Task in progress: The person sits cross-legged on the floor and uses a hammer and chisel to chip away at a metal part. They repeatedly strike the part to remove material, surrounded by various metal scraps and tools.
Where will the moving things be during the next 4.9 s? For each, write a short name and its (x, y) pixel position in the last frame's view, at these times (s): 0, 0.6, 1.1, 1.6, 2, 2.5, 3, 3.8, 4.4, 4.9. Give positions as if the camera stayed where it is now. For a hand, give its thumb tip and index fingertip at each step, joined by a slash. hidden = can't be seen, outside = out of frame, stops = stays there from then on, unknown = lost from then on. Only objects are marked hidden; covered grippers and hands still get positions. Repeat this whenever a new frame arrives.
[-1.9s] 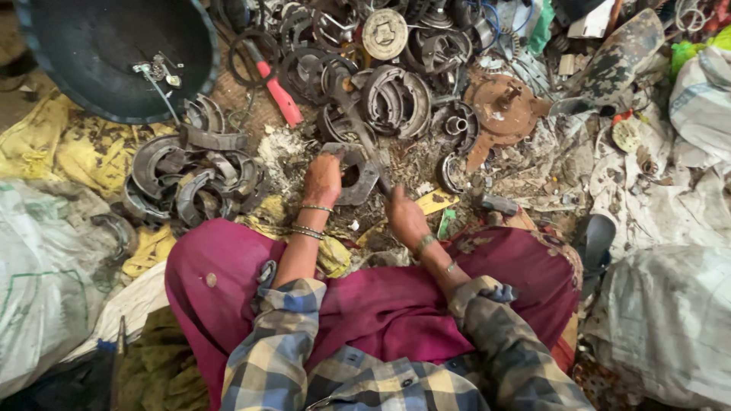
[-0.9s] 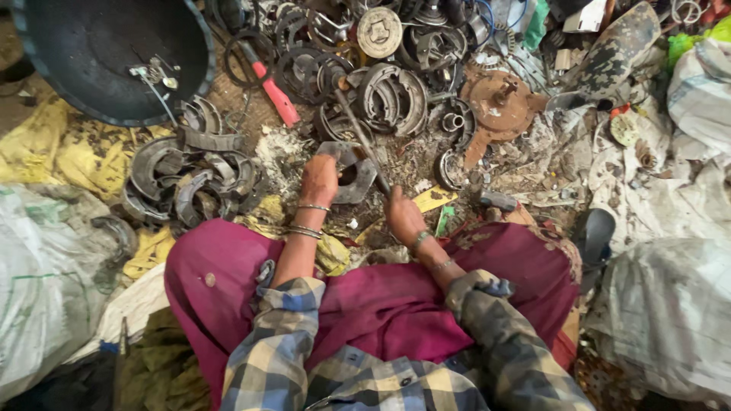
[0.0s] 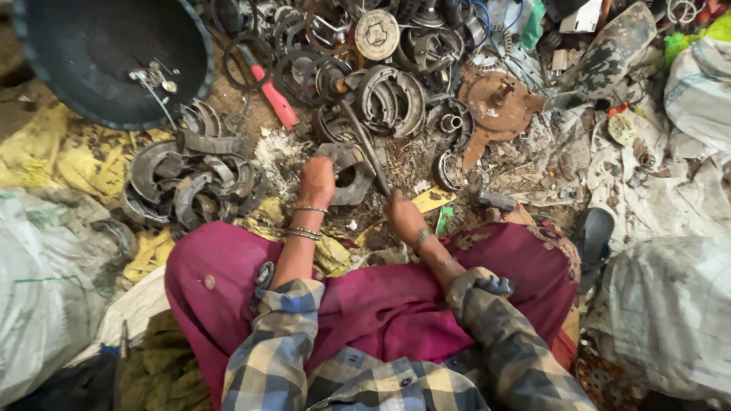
long curved metal blade tool: (367, 148) (362, 142) (360, 142) (372, 134) (359, 151) (386, 145) (368, 140) (370, 133) (359, 150) (361, 152)
left hand: (333, 165)/(331, 169) (334, 166)/(334, 170) (338, 169)/(336, 170) (332, 167)/(331, 170) (338, 160)/(335, 168) (335, 166)/(335, 170) (334, 166)/(335, 169) (338, 168)/(339, 159) (337, 165)/(336, 169) (343, 180)/(332, 164)

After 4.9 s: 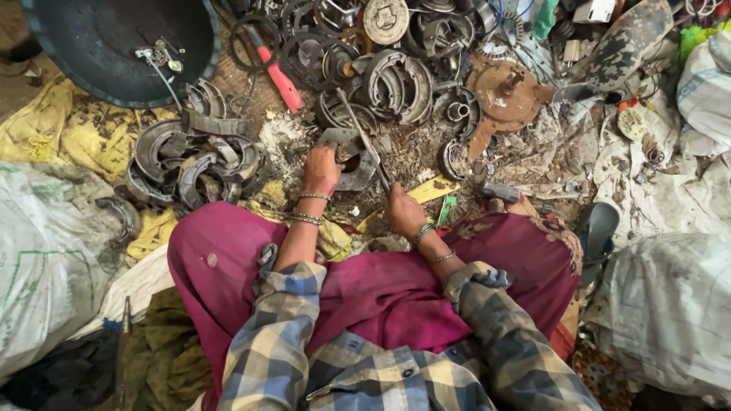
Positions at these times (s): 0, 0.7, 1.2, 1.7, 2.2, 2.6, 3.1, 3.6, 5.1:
long curved metal blade tool: (364, 139) (379, 154) (380, 147) (372, 132) (391, 121) (370, 135) (375, 135) (375, 142) (377, 141)
small metal part with pale tip: (346, 150) (356, 155) (358, 156) (367, 159) (366, 158) stops
left hand: (345, 168)/(335, 151) (346, 145)/(348, 163) (352, 144)/(341, 170) (366, 148)/(353, 169) (360, 145)/(348, 168) (358, 145)/(347, 165) (357, 143)/(348, 165) (352, 140)/(343, 166) (350, 143)/(342, 165)
right hand: (385, 198)/(395, 195) (385, 211)/(389, 214) (390, 212)/(395, 209) (385, 204)/(395, 193) (391, 194)/(401, 188) (384, 199)/(396, 193) (387, 201)/(400, 195) (390, 208)/(401, 202) (392, 211)/(404, 201)

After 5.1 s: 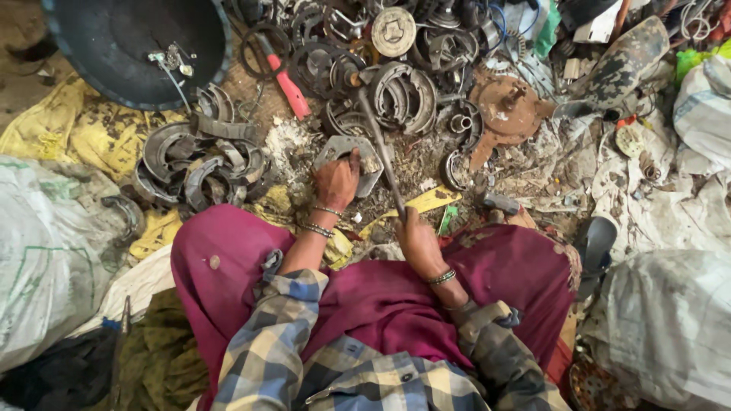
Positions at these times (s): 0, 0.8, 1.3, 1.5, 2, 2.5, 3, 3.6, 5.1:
long curved metal blade tool: (383, 151) (449, 145) (437, 138) (388, 166) (386, 152) (403, 138) (398, 145) (392, 139) (433, 133)
small metal part with pale tip: (367, 163) (367, 167) (367, 166) (359, 163) (366, 161) (367, 178) (369, 178) (370, 177) (357, 162)
left hand: (356, 152)/(347, 173) (359, 154)/(349, 176) (358, 152)/(348, 174) (354, 150)/(344, 172) (372, 160)/(361, 156) (369, 181)/(365, 175) (373, 184)/(366, 183) (376, 185)/(367, 184) (365, 167)/(362, 170)
right hand: (395, 220)/(407, 211) (412, 212)/(420, 204) (405, 211)/(415, 203) (389, 224)/(398, 218) (389, 219)/(399, 213) (394, 201)/(404, 199) (392, 203)/(400, 200) (392, 202)/(403, 200) (396, 201)/(409, 190)

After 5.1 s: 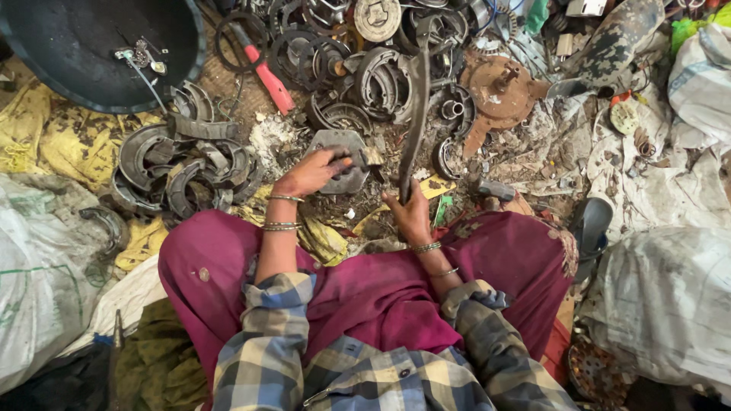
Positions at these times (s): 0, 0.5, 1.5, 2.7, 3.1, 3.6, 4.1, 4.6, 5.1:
long curved metal blade tool: (418, 123) (453, 129) (393, 124) (386, 140) (364, 141) (371, 142) (388, 137) (369, 137) (365, 139)
small metal part with pale tip: (342, 158) (372, 173) (350, 151) (351, 160) (352, 163) (352, 160) (354, 160) stops
left hand: (350, 163)/(347, 165) (368, 154)/(379, 151) (342, 154)/(339, 145) (336, 158)/(334, 164) (339, 164)/(341, 163) (340, 162)/(339, 161) (339, 167)/(339, 162) (341, 168)/(343, 160) (348, 167)/(345, 154)

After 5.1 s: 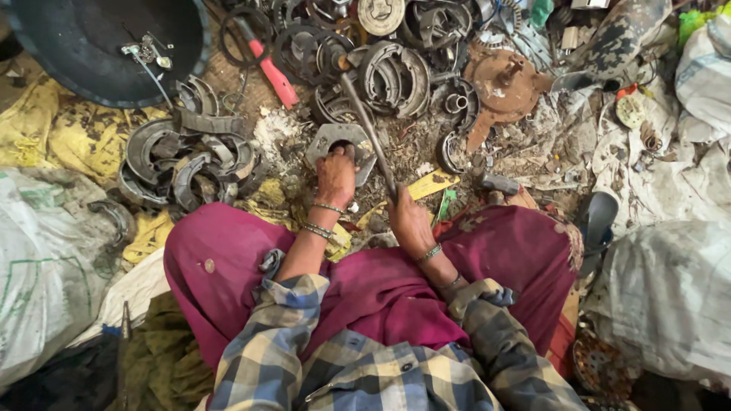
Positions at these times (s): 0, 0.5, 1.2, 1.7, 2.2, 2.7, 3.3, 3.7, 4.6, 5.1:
long curved metal blade tool: (371, 135) (384, 124) (374, 124) (394, 122) (381, 129) (372, 148) (395, 130) (405, 126) (396, 123) (366, 137)
left hand: (354, 163)/(351, 150) (351, 164)/(351, 150) (353, 168)/(350, 147) (357, 168)/(357, 165) (359, 170)/(355, 158) (361, 170)/(356, 151) (354, 172)/(356, 173) (355, 174)/(356, 176) (360, 170)/(356, 157) (359, 170)/(346, 149)
right hand: (391, 202)/(398, 190) (393, 196)/(403, 184) (390, 189)/(401, 187) (394, 187)/(404, 181) (390, 193)/(401, 181) (386, 204)/(396, 198) (392, 192)/(402, 181) (393, 187)/(402, 181) (391, 189)/(399, 178) (384, 197)/(394, 191)

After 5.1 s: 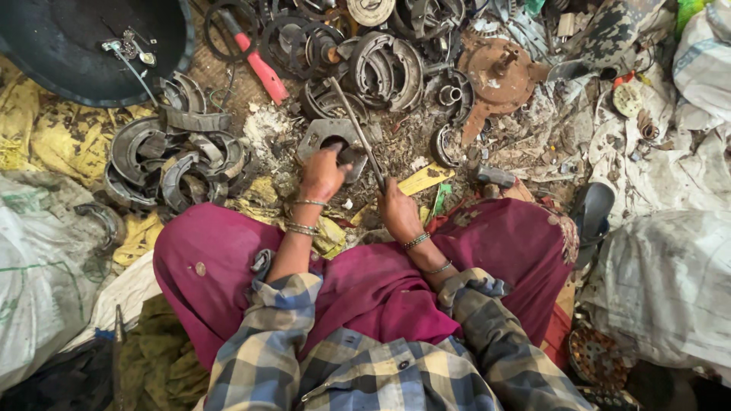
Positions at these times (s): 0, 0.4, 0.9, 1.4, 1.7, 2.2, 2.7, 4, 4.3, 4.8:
long curved metal blade tool: (359, 132) (425, 114) (416, 104) (407, 113) (383, 129) (376, 120) (385, 116) (373, 129) (385, 113) (417, 115)
left hand: (353, 167)/(339, 146) (347, 166)/(342, 147) (345, 169)/(340, 157) (345, 167)/(344, 163) (347, 165)/(346, 159) (350, 166)/(348, 156) (344, 162)/(347, 157) (339, 160)/(343, 158) (343, 161)/(344, 157) (369, 158)/(354, 145)
right hand: (380, 193)/(389, 187) (400, 181)/(409, 176) (403, 186)/(413, 175) (396, 188)/(406, 178) (392, 193)/(402, 181) (390, 189)/(401, 178) (394, 187)/(404, 176) (386, 188)/(397, 179) (391, 179)/(400, 173) (395, 181)/(404, 185)

